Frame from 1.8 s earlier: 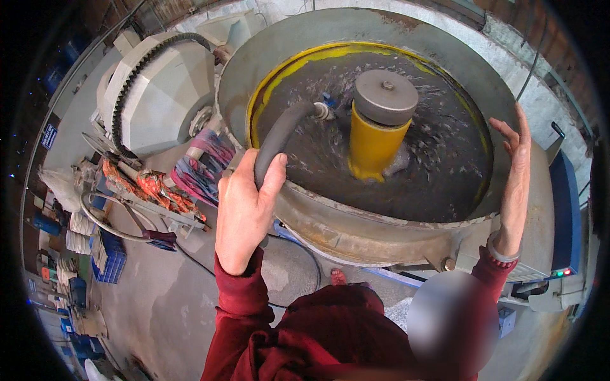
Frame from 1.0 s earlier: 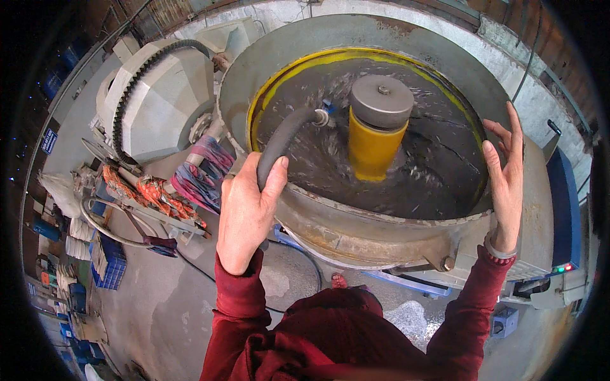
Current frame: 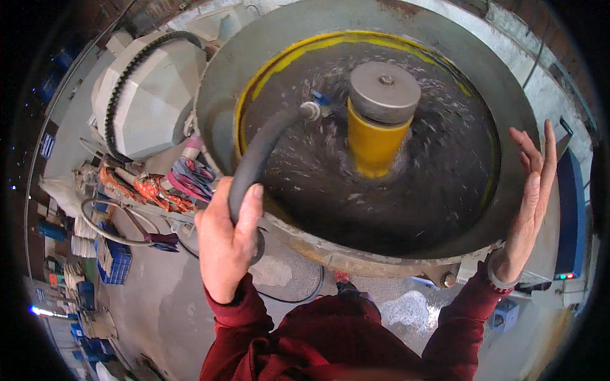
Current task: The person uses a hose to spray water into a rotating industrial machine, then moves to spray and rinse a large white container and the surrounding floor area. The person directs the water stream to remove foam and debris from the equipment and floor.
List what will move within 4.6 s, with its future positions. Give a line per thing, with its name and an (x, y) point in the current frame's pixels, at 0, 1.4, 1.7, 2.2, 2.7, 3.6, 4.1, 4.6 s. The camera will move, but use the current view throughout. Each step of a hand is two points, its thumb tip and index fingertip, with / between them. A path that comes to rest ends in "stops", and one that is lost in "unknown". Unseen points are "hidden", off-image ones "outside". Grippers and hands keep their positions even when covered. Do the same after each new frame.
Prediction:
black water hose with blue valve nozzle: (254, 160) (218, 191) (148, 229) (198, 270) (279, 293) (180, 203) (266, 148) (228, 157)
left hand: (256, 189)/(249, 195) (227, 210)/(233, 177) (152, 296)/(142, 219) (165, 366)/(156, 253) (230, 380)/(241, 180) (188, 243)/(180, 177) (241, 160)/(252, 158) (246, 122)/(242, 134)
right hand: (539, 173)/(546, 123) (394, 112)/(384, 57) (293, 116)/(282, 76) (376, 183)/(354, 143) (567, 134)/(533, 113) (572, 211)/(553, 155) (449, 321)/(460, 297) (361, 350)/(360, 348)

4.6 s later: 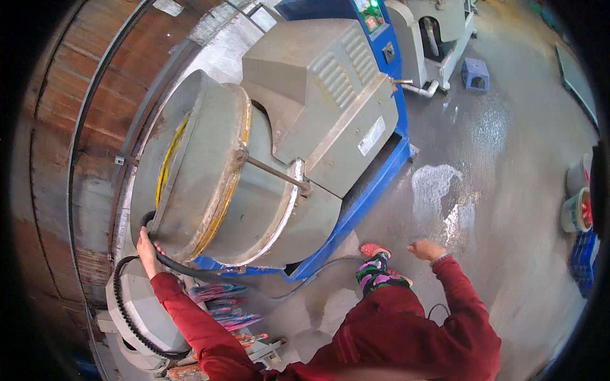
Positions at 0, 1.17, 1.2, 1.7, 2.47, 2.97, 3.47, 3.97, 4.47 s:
black water hose with blue valve nozzle: (152, 246) (148, 226) (144, 229) (145, 232) (136, 270) (119, 273) hidden hidden hidden
left hand: (141, 227)/(149, 235) (147, 224)/(157, 233) (147, 225)/(157, 234) (148, 233)/(157, 243) (119, 271)/(122, 271) (131, 276)/(125, 275) outside unknown
right hand: (408, 250)/(414, 250) (306, 178)/(301, 171) (294, 159)/(289, 149) (132, 167)/(131, 167) (147, 211)/(147, 215) unknown

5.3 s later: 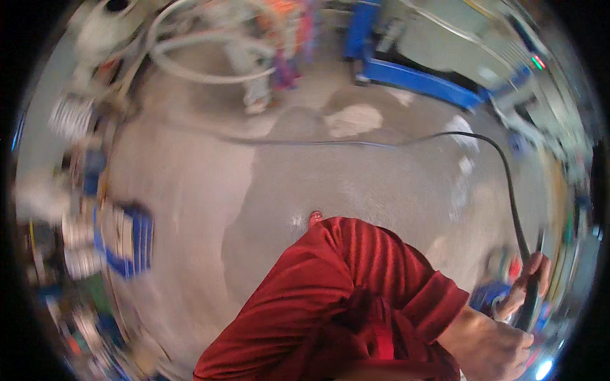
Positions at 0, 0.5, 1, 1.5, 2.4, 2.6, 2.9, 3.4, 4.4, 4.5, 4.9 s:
black water hose with blue valve nozzle: (527, 295) outside outside outside outside outside outside outside outside outside outside
left hand: outside/(497, 378) outside outside outside outside outside outside outside outside outside outside
right hand: (539, 260)/(531, 271) outside outside outside outside outside outside outside outside outside outside

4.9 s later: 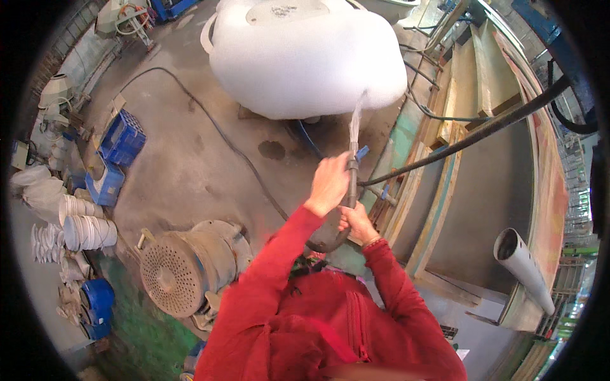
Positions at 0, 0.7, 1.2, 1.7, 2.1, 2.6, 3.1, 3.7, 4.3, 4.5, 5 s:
black water hose with blue valve nozzle: (352, 195) (365, 160) (366, 138) (377, 143) (368, 116) (363, 112) (307, 140) (305, 125) (304, 125) (302, 123) (267, 140)
left hand: (342, 179)/(343, 158) (374, 200)/(372, 201) (382, 160)/(375, 162) (385, 150)/(379, 153) (380, 135)/(374, 140) (372, 130)/(365, 135) (323, 151)/(321, 158) (318, 138)/(316, 145) (317, 141)/(314, 149) (317, 140)/(314, 150) (288, 149)/(287, 154)
right hand: (338, 207)/(344, 204) (363, 173)/(372, 162) (377, 241)/(374, 236) (371, 268)/(371, 269) (373, 285)/(372, 287) (381, 273)/(378, 273) (379, 268)/(377, 268) (375, 265)/(374, 265) (379, 248)/(376, 247) (375, 251)/(373, 251) (381, 248)/(380, 251)

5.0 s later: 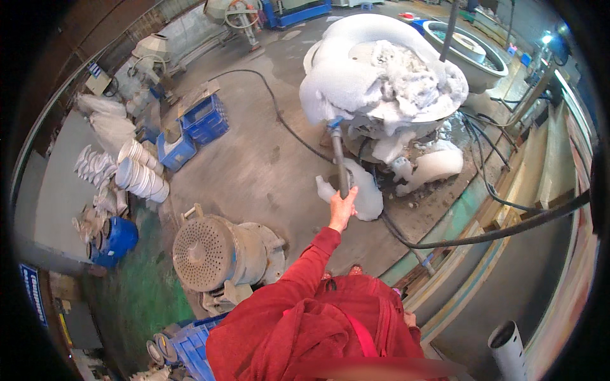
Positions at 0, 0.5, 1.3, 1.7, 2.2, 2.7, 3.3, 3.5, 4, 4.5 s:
black water hose with blue valve nozzle: (342, 174) (370, 184) (313, 132) (312, 126) (318, 127) (365, 133) (374, 131) (374, 129) (389, 134) (396, 130)
left hand: (357, 189)/(355, 193) (376, 204)/(371, 206) (313, 157)/(312, 167) (311, 148)/(312, 162) (325, 146)/(326, 159) (355, 156)/(347, 159) (362, 158)/(357, 159) (362, 156)/(357, 157) (377, 158)/(375, 161) (388, 154)/(382, 156)
right hand: (402, 310)/(400, 313) (388, 150)/(382, 157) (318, 89)/(318, 90) (315, 86)/(317, 85) (314, 89)/(315, 91) (386, 101)/(386, 103) (399, 94)/(397, 96) (397, 92)/(400, 93) (413, 97)/(417, 98) (414, 90)/(417, 89)

